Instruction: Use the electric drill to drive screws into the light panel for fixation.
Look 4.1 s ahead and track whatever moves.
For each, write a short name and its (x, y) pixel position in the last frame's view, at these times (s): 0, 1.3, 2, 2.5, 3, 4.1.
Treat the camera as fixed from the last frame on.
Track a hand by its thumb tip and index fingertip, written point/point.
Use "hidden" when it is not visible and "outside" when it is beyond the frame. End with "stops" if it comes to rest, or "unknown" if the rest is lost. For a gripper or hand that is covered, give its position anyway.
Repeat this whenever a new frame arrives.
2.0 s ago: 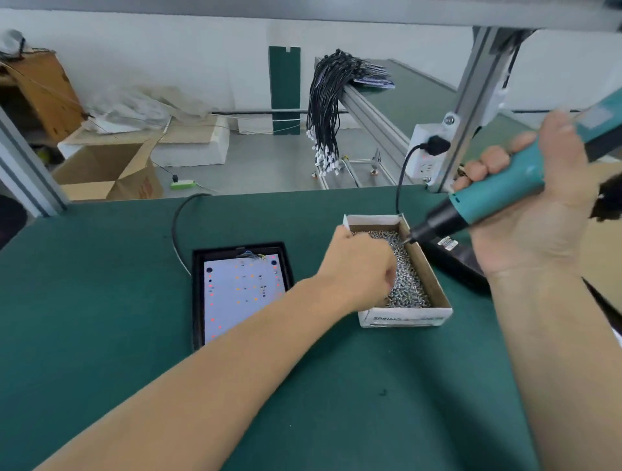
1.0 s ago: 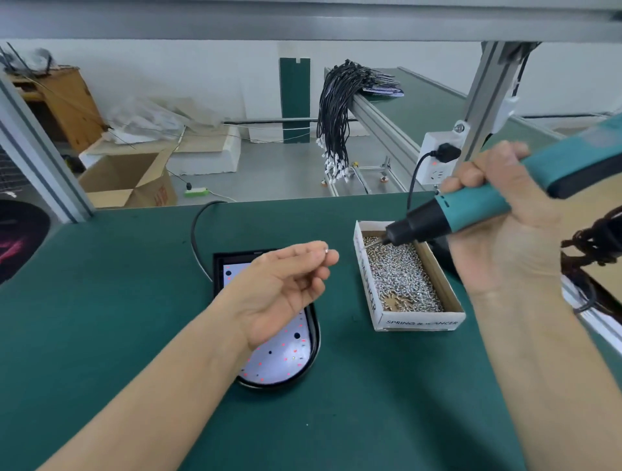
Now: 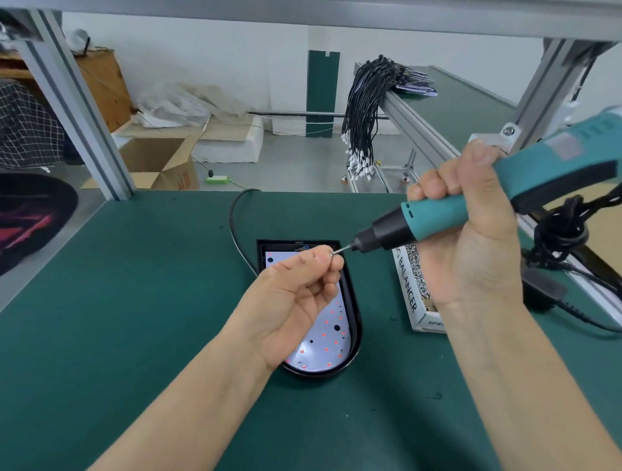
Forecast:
teal electric screwdriver: (481, 197) (475, 202) (465, 208) (466, 210) (470, 216) (426, 263)
LED light panel in black housing with cable: (319, 313) (319, 313) (319, 313) (319, 313) (319, 313) (307, 305)
small silver screw: (331, 253) (325, 249) (321, 248) (318, 243) (326, 257) (310, 341)
left hand: (331, 259)/(338, 256) (329, 268)/(327, 242) (316, 252)/(322, 246) (323, 251)/(320, 237) (286, 266)/(276, 228) (296, 314)/(281, 288)
right hand: (464, 145)/(475, 175) (454, 159)/(460, 186) (439, 165)/(446, 193) (447, 166)/(445, 196) (449, 173)/(449, 202) (382, 242)/(405, 266)

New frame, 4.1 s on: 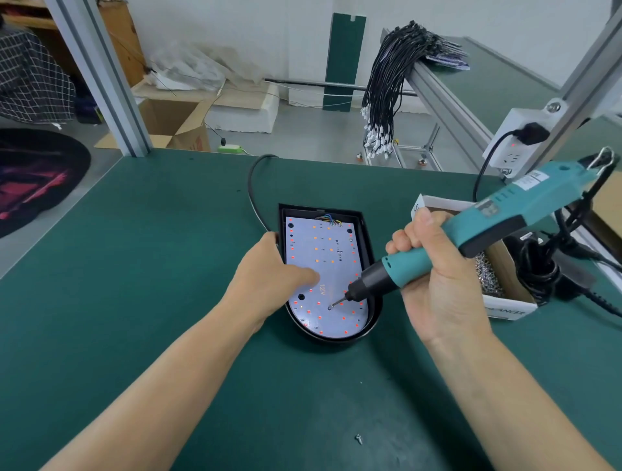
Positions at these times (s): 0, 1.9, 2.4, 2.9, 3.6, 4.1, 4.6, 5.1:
teal electric screwdriver: (462, 236) hidden outside outside (537, 178) (530, 179) (524, 182) (515, 198)
left hand: (315, 281)/(300, 255) (449, 253)/(453, 257) (452, 249)/(462, 258) (404, 239)/(408, 226) (357, 248)/(367, 232) (355, 250)/(365, 234) (359, 252)/(363, 240) (344, 236)/(358, 229)

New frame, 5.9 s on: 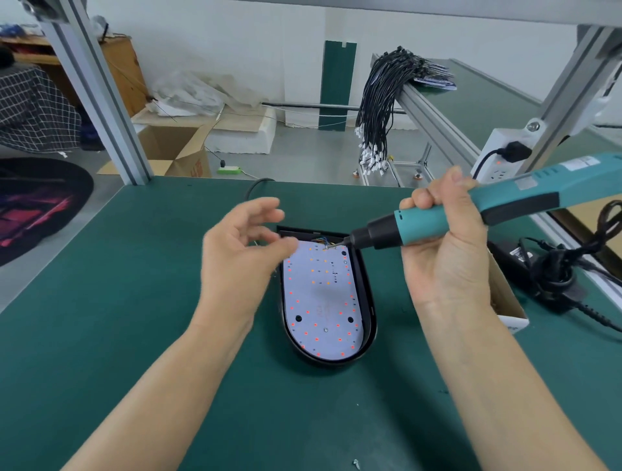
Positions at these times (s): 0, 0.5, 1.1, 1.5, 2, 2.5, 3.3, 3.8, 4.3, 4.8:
teal electric screwdriver: (471, 208) (401, 200) (384, 183) (371, 181) (397, 171) (370, 255) (362, 256) stops
LED light panel in black housing with cable: (322, 296) (323, 295) (323, 297) (322, 298) (319, 298) (305, 300) (341, 314) (467, 217) (425, 237) (418, 258)
small silver screw: (328, 247) (291, 254) (289, 253) (282, 253) hidden hidden hidden hidden hidden hidden
left hand: (297, 243)/(281, 203) (303, 274)/(292, 272) (305, 274)/(295, 273) (308, 274)/(291, 276) (298, 277)/(297, 272) (284, 277)/(285, 265) (255, 238)/(270, 208) (271, 275)/(275, 279) (217, 220)/(232, 217) (195, 244)/(209, 246)
right hand: (443, 172)/(459, 191) (361, 178)/(379, 196) (338, 175)/(360, 185) (337, 204)/(346, 182) (407, 120)/(388, 156) (348, 249)/(376, 253) (349, 296)/(340, 283) (481, 210)/(464, 197) (447, 226)/(445, 214) (435, 240)/(430, 224)

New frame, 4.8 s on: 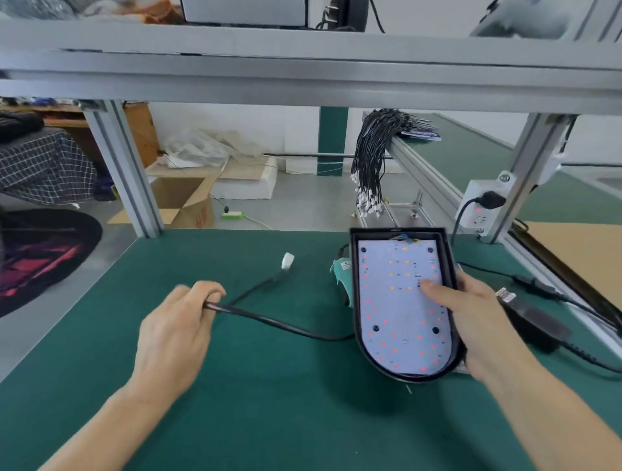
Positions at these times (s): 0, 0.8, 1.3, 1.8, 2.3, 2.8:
LED light panel in black housing with cable: (403, 303) (323, 265) (530, 266) outside outside outside
left hand: (203, 294)/(215, 296) (284, 294)/(307, 284) (483, 278)/(482, 262) outside outside outside
right hand: (419, 286)/(414, 271) (348, 251)/(340, 246) (558, 244)/(548, 235) outside outside outside

